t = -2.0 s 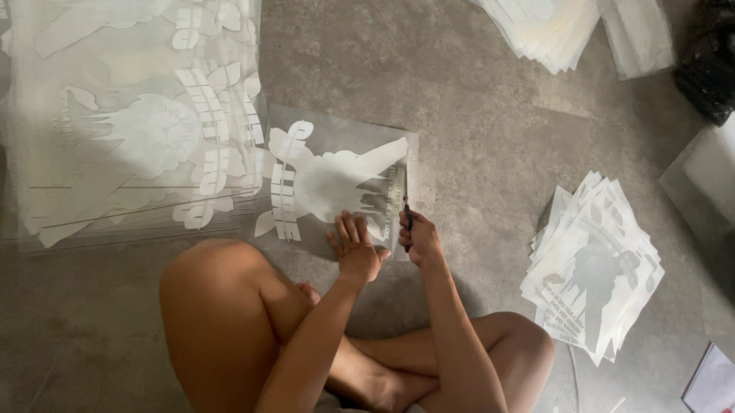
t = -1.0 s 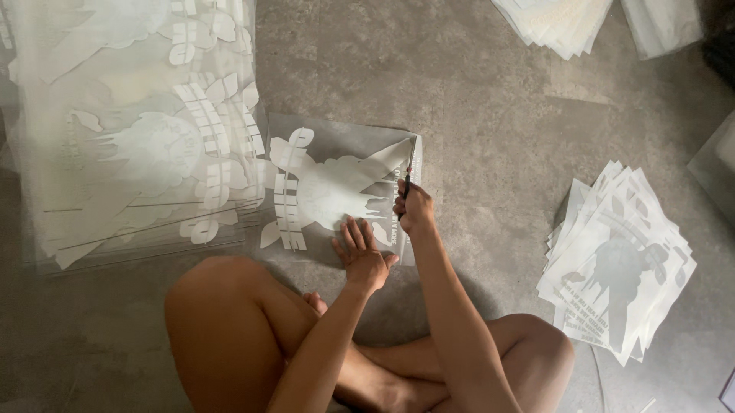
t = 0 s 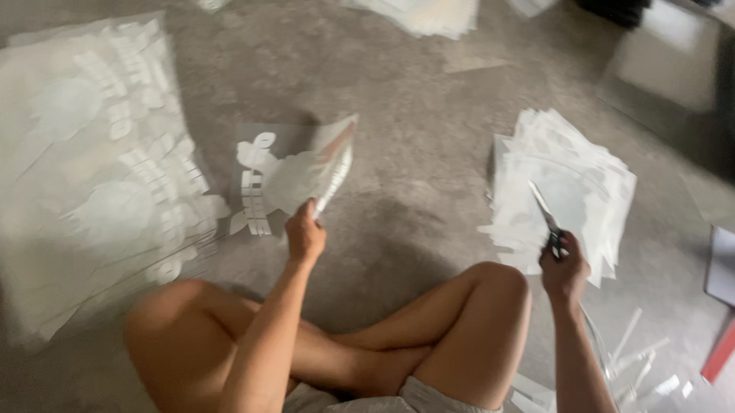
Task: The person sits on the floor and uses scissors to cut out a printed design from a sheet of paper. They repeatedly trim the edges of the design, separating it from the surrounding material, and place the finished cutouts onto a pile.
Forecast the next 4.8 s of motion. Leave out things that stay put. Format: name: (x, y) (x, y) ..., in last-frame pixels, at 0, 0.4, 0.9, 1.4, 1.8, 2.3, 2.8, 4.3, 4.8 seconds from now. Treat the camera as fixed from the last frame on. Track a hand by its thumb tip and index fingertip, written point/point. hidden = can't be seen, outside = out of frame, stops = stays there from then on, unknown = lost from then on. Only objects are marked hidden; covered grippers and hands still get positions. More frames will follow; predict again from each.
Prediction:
black-handled scissors: (551, 227) (643, 378) (599, 231) (603, 247) (541, 212) (545, 225) (440, 239) (437, 238) (391, 282)
single-design printed film sheet: (296, 181) (390, 114) (564, 175) (571, 192) (561, 203) stops
large clear printed film sheet: (98, 172) (98, 172) (98, 172) (98, 172) (98, 172) (98, 172) (91, 182) (219, 177) (237, 204)
left hand: (314, 221)/(313, 201) (384, 162)/(396, 138) (546, 209)/(582, 212) (498, 227)/(507, 220) (500, 255)/(507, 230) (426, 206)/(434, 196) (193, 237)/(156, 198) (329, 238)/(313, 217) (330, 236)/(315, 222)
right hand: (544, 252)/(559, 234) (627, 383)/(636, 386) (588, 235)/(581, 227) (583, 243)/(605, 241) (535, 233)/(545, 218) (531, 237)/(548, 225) (433, 253)/(440, 238) (429, 257)/(435, 245) (387, 290)/(388, 294)

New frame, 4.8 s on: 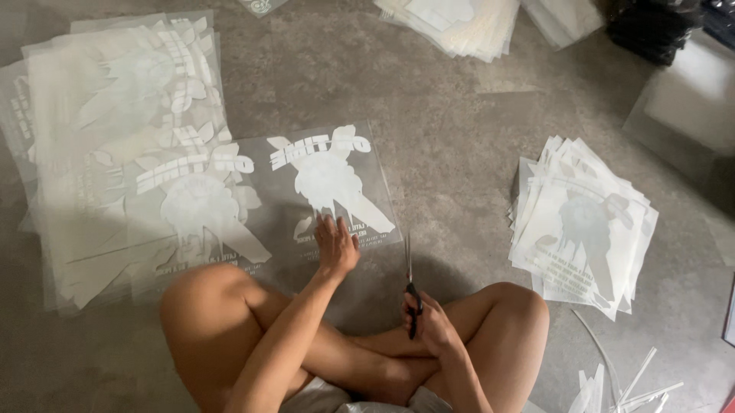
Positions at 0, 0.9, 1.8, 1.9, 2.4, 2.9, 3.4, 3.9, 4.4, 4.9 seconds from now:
black-handled scissors: (411, 287) (390, 286) (389, 289) (390, 289) (389, 290) (391, 291) (390, 290) (391, 281) (394, 272) (390, 244)
large clear printed film sheet: (264, 197) (247, 195) (258, 192) (257, 191) (256, 192) (255, 193) (256, 192) (255, 192) (259, 189) (266, 180)
left hand: (353, 237)/(340, 221) (370, 236)/(360, 226) (375, 252)/(355, 231) (374, 254)/(353, 231) (378, 250)/(351, 229) (380, 254)/(345, 223) (381, 257)/(346, 224) (380, 256)/(347, 223) (382, 254)/(347, 224) (384, 250)/(347, 223)
right hand: (407, 294)/(407, 299) (388, 292)/(386, 296) (384, 295)/(384, 299) (384, 295)/(384, 300) (382, 296)/(380, 296) (384, 300)/(384, 293) (381, 298)/(384, 291) (388, 293)/(386, 286) (390, 282)/(392, 276) (384, 253)/(387, 250)

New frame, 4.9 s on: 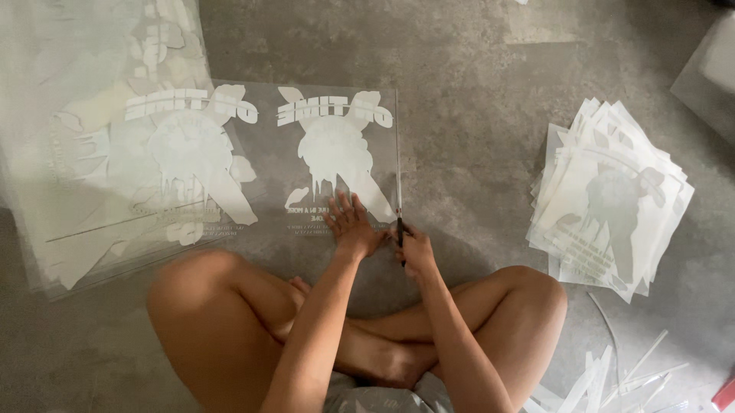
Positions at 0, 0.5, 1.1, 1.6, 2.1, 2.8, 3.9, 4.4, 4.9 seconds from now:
black-handled scissors: (400, 220) (401, 189) (403, 185) (401, 180) (400, 171) (398, 145) (433, 176) (701, 397) hidden
large clear printed film sheet: (260, 158) (263, 160) (263, 156) (264, 158) (264, 158) (268, 159) (268, 152) (272, 158) (351, 168)
left hand: (393, 228)/(353, 196) (389, 230)/(353, 196) (389, 230)/(353, 195) (390, 230)/(354, 195) (391, 231)/(354, 196) (389, 230)/(354, 196) (390, 232)/(354, 195) (383, 220)/(364, 192) (381, 212)/(368, 190)
right hand: (393, 231)/(395, 226) (390, 196)/(398, 192) (395, 194)/(400, 190) (396, 191)/(401, 185) (393, 181)/(398, 175) (393, 152)/(396, 150) (437, 197)/(446, 176) (681, 397)/(699, 379) (644, 383)/(629, 360)

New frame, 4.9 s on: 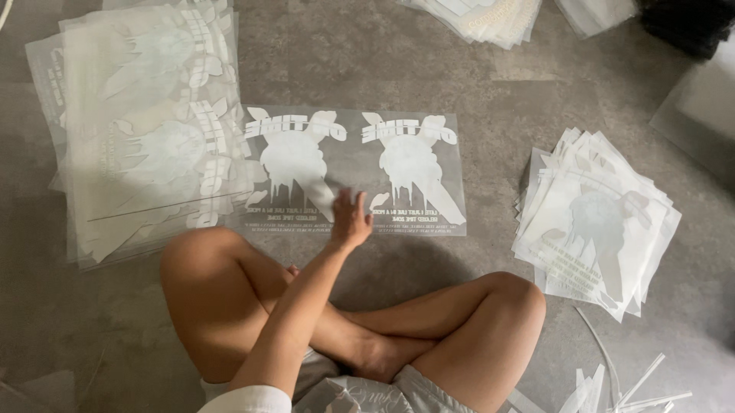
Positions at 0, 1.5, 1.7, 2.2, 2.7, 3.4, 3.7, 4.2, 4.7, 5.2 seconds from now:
black-handled scissors: hidden (368, 267) (368, 266) (368, 267) (368, 264) (369, 252) (366, 240) (362, 207) (358, 163) (356, 119)
large clear printed film sheet: (350, 172) (338, 170) (338, 170) (336, 167) (334, 164) (330, 163) (328, 162) (325, 158) (328, 144) (283, 148)
left hand: (375, 213)/(364, 192) (358, 211)/(353, 199) (362, 209)/(351, 201) (354, 222)/(321, 202) stops
right hand: (622, 380)/(609, 362) (370, 275)/(363, 275) (368, 272)/(362, 271) (363, 276)/(362, 275) (363, 276)/(363, 270) (365, 262)/(365, 259) (363, 252)/(363, 250) (358, 218)/(364, 216) (352, 171)/(358, 170) (350, 126)/(355, 127)

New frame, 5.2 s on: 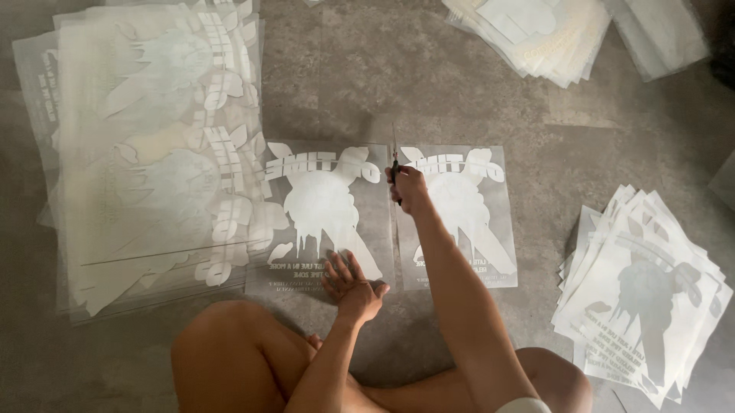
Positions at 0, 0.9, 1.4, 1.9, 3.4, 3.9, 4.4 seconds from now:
black-handled scissors: (395, 164) (458, 296) (471, 314) (453, 315) (435, 331) stops
large clear printed film sheet: (322, 218) (321, 197) stops
single-design printed film sheet: (455, 216) (441, 251) (437, 237) (376, 229) (362, 215) stops
left hand: (385, 287)/(347, 255) (434, 299)/(399, 278) (454, 272)/(429, 263) (376, 274)/(370, 259) (421, 279)/(409, 276) (427, 282)/(414, 281) (426, 287)/(419, 286)
right hand: (388, 172)/(393, 172) (445, 315)/(464, 304) (458, 324)/(479, 315) (438, 320)/(444, 314) (430, 341)/(428, 350) stops

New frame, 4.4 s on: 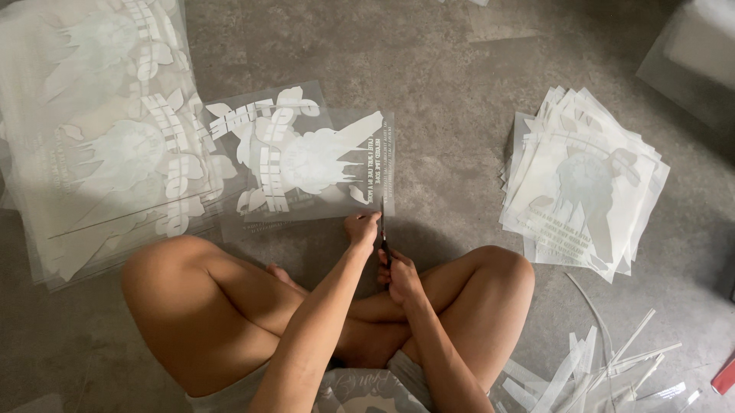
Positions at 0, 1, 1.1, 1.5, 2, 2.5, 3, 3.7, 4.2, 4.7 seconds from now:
black-handled scissors: (384, 241) (386, 236) (385, 234) (385, 229) (384, 217) (388, 199) (387, 182) (387, 166) (389, 151) (402, 164)
left hand: (380, 212)/(376, 215) (366, 228)/(324, 205) stops
right hand: (380, 251)/(381, 257) (381, 245)/(386, 237) (380, 245)/(386, 236) (380, 240)/(386, 233) (380, 229)/(385, 219) (382, 207)/(386, 201) (381, 190)/(386, 184) (381, 173)/(386, 169) (383, 154)/(386, 151) (405, 181)/(412, 160)

